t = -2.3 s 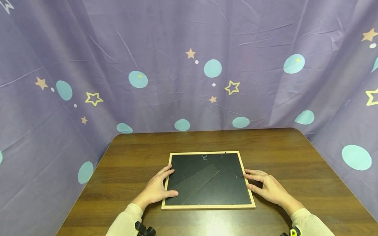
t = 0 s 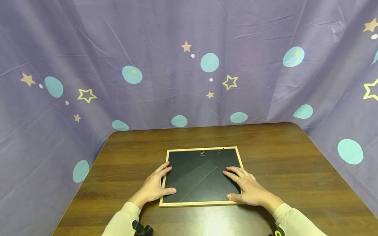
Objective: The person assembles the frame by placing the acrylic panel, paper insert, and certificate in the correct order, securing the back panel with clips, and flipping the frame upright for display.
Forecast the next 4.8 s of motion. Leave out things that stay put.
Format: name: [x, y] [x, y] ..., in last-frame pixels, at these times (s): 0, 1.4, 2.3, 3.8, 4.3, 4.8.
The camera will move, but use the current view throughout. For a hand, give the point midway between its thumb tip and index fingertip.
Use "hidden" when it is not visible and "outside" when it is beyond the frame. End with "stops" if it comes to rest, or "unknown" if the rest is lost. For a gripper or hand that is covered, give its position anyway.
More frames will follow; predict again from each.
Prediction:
right hand: [220, 183] [221, 182] [221, 152] stops

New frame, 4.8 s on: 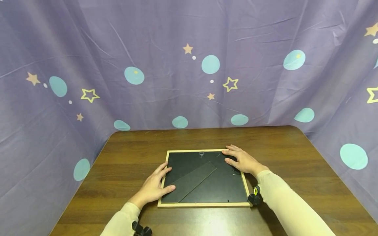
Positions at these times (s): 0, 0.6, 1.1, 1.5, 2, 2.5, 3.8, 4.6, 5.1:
left hand: [169, 177] [169, 177] [163, 176] [163, 179] [164, 180] [165, 180] [162, 181] unknown
right hand: [220, 157] [219, 156] [207, 167] [196, 179] [195, 182] [195, 182] [191, 187] stops

